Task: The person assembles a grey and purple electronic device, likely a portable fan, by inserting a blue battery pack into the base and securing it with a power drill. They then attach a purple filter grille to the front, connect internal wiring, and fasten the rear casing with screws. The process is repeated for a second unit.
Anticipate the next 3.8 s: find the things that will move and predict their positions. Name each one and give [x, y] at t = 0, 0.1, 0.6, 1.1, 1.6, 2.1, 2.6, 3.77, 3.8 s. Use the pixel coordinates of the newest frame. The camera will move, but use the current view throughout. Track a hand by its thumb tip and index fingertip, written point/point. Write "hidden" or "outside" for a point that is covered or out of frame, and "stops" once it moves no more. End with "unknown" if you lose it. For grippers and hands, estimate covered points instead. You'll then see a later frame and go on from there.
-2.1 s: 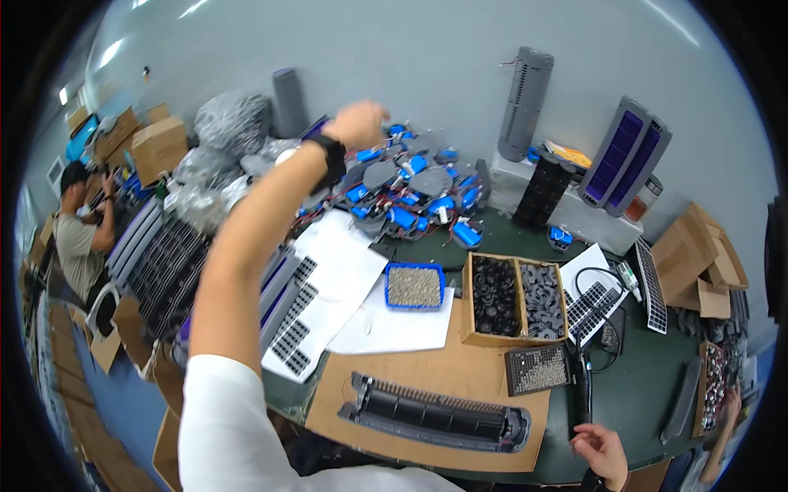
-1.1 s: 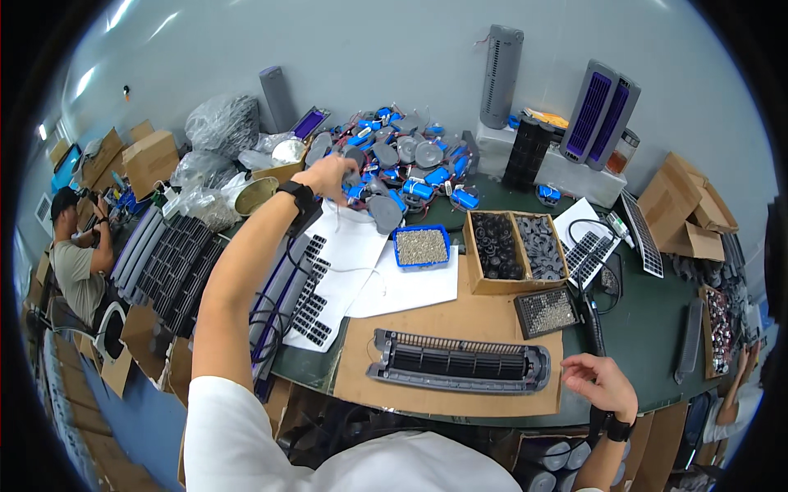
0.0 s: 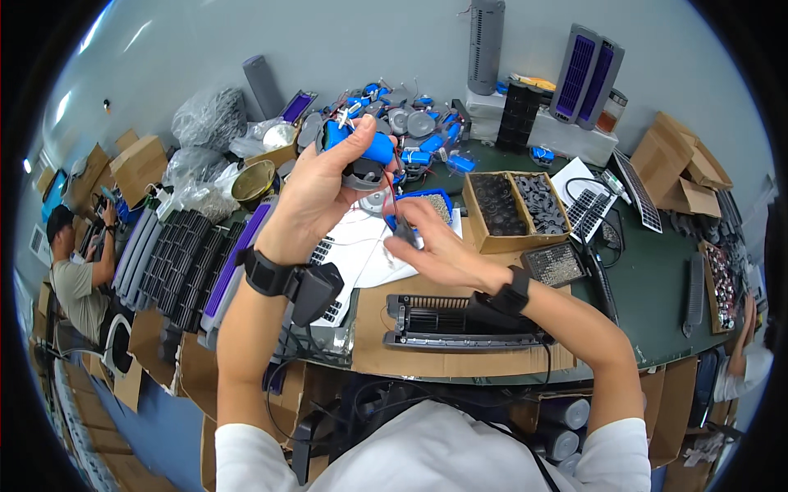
blue battery pack on grey cap: [357, 150] [355, 142] [359, 184] [354, 194] [330, 193] [313, 203] [336, 222] [384, 273] [392, 276]
blue battery pack on grey cap: [401, 229] [389, 230] [407, 196] [432, 244] [454, 265] [430, 254] [426, 239] [430, 178] [430, 178]
left hand: [364, 117]/[379, 130] [352, 106]/[375, 120] [343, 164]/[364, 162] [307, 168]/[357, 158] [273, 177]/[326, 160] [325, 199]/[313, 172] [347, 231]/[342, 186] [397, 285]/[378, 251] [404, 290]/[385, 252]
right hand: [393, 249]/[395, 215] [397, 225]/[398, 224] [425, 159]/[422, 186] [419, 195]/[428, 222] [429, 228]/[443, 244] [439, 252]/[417, 230] [425, 224]/[425, 203] [409, 265]/[396, 241] [407, 273]/[392, 247]

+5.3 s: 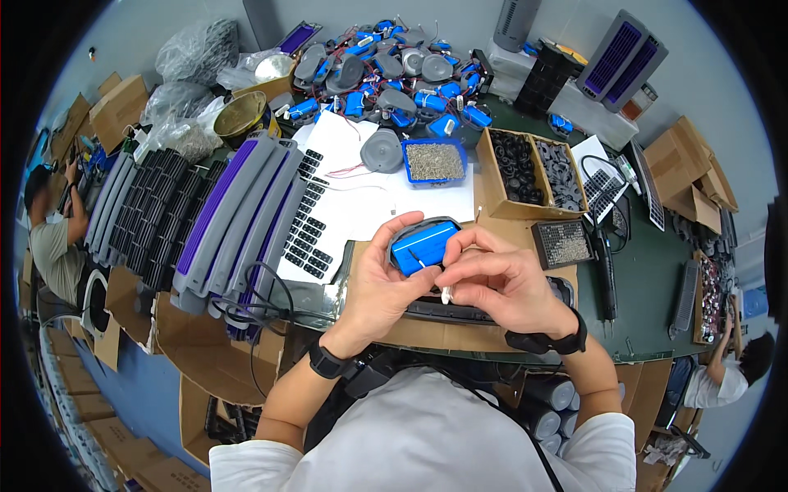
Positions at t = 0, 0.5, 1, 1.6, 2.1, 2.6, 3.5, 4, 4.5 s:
grey tower fan housing: [474, 309] [474, 309] [474, 309] [463, 290] [441, 292] [455, 286] [469, 295] stops
blue battery pack on grey cap: [425, 247] [436, 254] [381, 248] [268, 295] [162, 410] [252, 299] [396, 250] [405, 253] [413, 255]
left hand: [438, 271]/[420, 214] [441, 276]/[431, 219] [397, 273]/[378, 209] [288, 300]/[246, 280] [169, 407]/[145, 405] [273, 308]/[236, 278] [410, 262]/[387, 242] [412, 270]/[407, 231] [427, 283]/[417, 228]
right hand: [453, 296]/[441, 282] [456, 284]/[453, 270] [442, 253]/[452, 265] [384, 301]/[398, 284] [447, 329]/[457, 291] [456, 313]/[455, 283] [425, 228]/[433, 235] [424, 233]/[460, 243] [424, 281]/[429, 266]

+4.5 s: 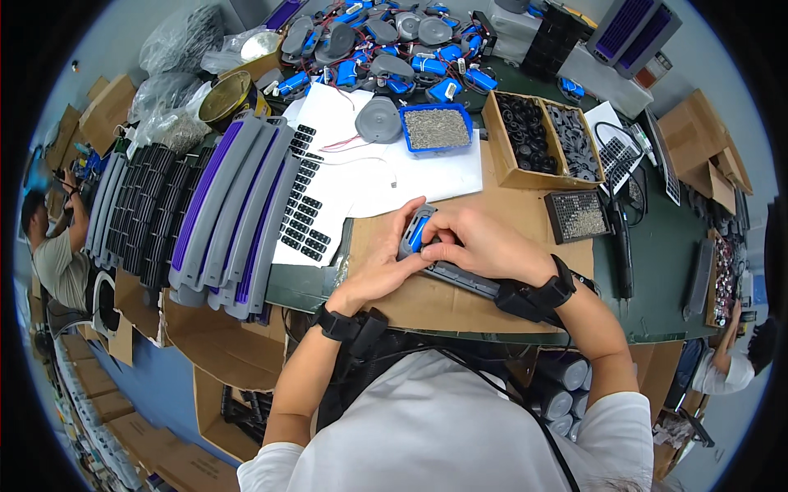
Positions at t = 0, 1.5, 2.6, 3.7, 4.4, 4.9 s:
grey tower fan housing: [478, 278] [485, 261] [479, 270] [479, 278] [475, 264] [584, 215]
blue battery pack on grey cap: [416, 231] [394, 224] [397, 223] [401, 228] [404, 204] [607, 183]
left hand: [432, 261]/[420, 201] [420, 274]/[406, 191] [421, 273]/[406, 192] [427, 285]/[407, 192] [435, 267]/[404, 170] [565, 267]/[628, 176]
right hand: [429, 260]/[433, 242] [590, 223]/[584, 177] [431, 246]/[417, 236] [430, 252]/[412, 241] [448, 234]/[438, 221] [668, 272]/[701, 246]

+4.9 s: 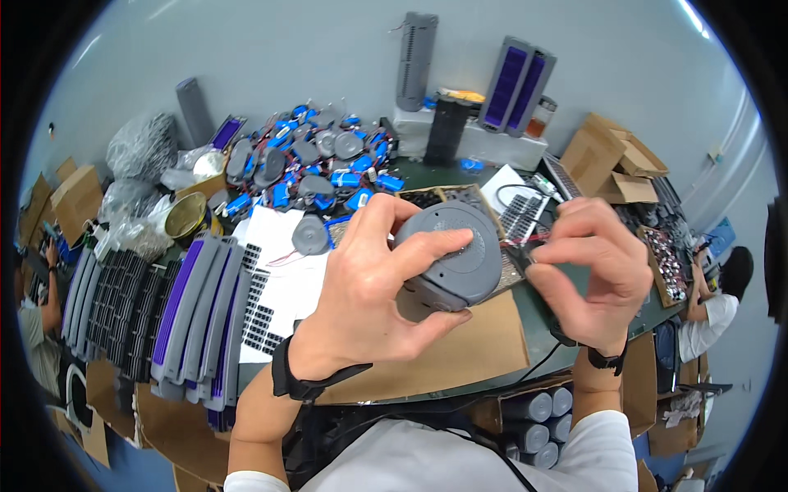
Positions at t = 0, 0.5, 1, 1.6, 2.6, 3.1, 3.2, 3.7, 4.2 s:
grey tower fan housing: [446, 273] [484, 274] [477, 262] [385, 326] [378, 327] [378, 328] [379, 328] [374, 328] [371, 332]
blue battery pack on grey cap: [453, 246] [505, 258] [490, 244] [459, 313] stops
black electric screwdriver: hidden hidden hidden [544, 274] [521, 203] [517, 207] [518, 207] [519, 208] [478, 208]
left hand: [446, 312]/[461, 237] [499, 315]/[475, 196] [492, 303]/[453, 185] [424, 343]/[460, 291] [430, 352]/[456, 309] stops
right hand: [520, 284]/[533, 254] [485, 292]/[482, 231] [497, 332]/[460, 220] [535, 291]/[548, 269] [561, 237]/[519, 218] [560, 240]/[516, 223] [559, 241]/[515, 224] [583, 239]/[538, 208] [584, 246]/[512, 208]

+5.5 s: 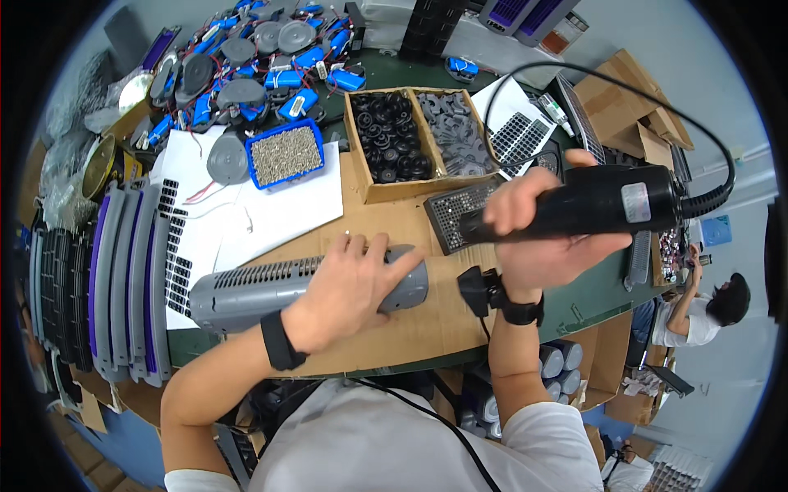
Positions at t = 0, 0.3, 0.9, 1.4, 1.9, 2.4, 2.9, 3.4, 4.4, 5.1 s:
grey tower fan housing: [305, 289] [311, 307] [348, 367] [349, 368] [347, 365] [348, 373] [348, 388] [347, 394] [348, 383] [346, 381]
blue battery pack on grey cap: [416, 276] [416, 293] [379, 345] [380, 347] [377, 341] [380, 349] [380, 365] [381, 371] [376, 360] [374, 358]
black electric screwdriver: [573, 204] [559, 186] [560, 181] [573, 189] [558, 187] [586, 205] [552, 296] [531, 307] [564, 160] [554, 157]
left hand: [378, 311]/[416, 252] [362, 339]/[400, 257] [355, 412]/[362, 311] [354, 408]/[363, 310] [353, 405]/[359, 307] [352, 411]/[360, 314] [347, 420]/[361, 327] [346, 427]/[365, 337] [355, 422]/[359, 324] [353, 420]/[353, 321]
right hand: [633, 253]/[560, 152] [593, 205]/[542, 153] [563, 189]/[501, 166] [592, 204]/[540, 149] [571, 193]/[517, 152] [623, 228]/[572, 156] [633, 248]/[568, 178] [611, 244]/[539, 176] [589, 169]/[545, 133] [580, 164]/[530, 131]

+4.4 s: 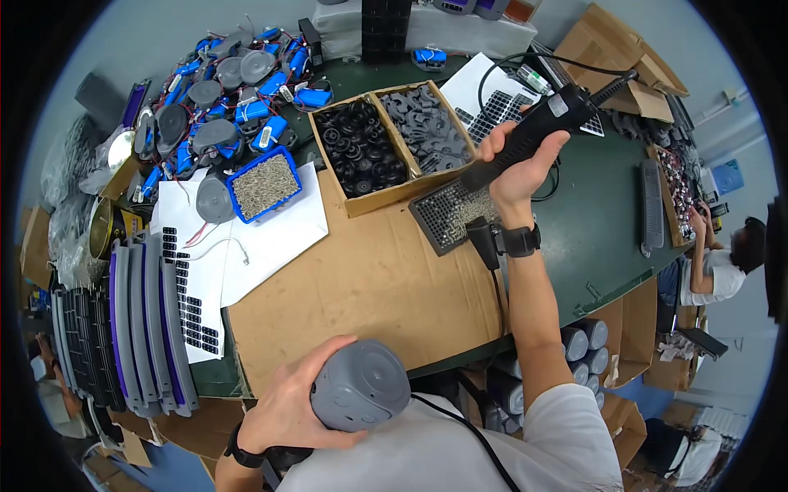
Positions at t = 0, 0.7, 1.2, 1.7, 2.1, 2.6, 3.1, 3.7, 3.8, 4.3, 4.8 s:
grey tower fan housing: [348, 396] [347, 394] [345, 394] [342, 396] [342, 402] [269, 396] [185, 430] [316, 343] [342, 331] [353, 330] [346, 325]
blue battery pack on grey cap: [374, 371] [373, 369] [371, 368] [368, 369] [369, 376] [264, 375] [144, 383] [233, 370] [258, 353] [270, 342] [268, 338]
black electric screwdriver: [529, 135] [517, 135] [536, 251] [439, 338] [435, 350] [597, 203] [565, 236] [530, 268] stops
left hand: [361, 433]/[353, 339] [358, 431]/[348, 336] [352, 429]/[346, 335] [349, 428]/[342, 335] [349, 429]/[343, 339] [298, 441]/[248, 338] [227, 470]/[147, 356] [277, 401]/[216, 327] [299, 388]/[250, 315] [308, 384]/[264, 305] [306, 380]/[257, 300]
right hand: [573, 138]/[519, 108] [561, 134]/[503, 109] [659, 201]/[584, 139] [616, 221]/[483, 165] [610, 252]/[497, 236] [638, 180]/[592, 151] [499, 242]/[512, 201] [399, 344]/[339, 290] [411, 337]/[360, 288] [301, 344]/[290, 334] [304, 371]/[288, 353]

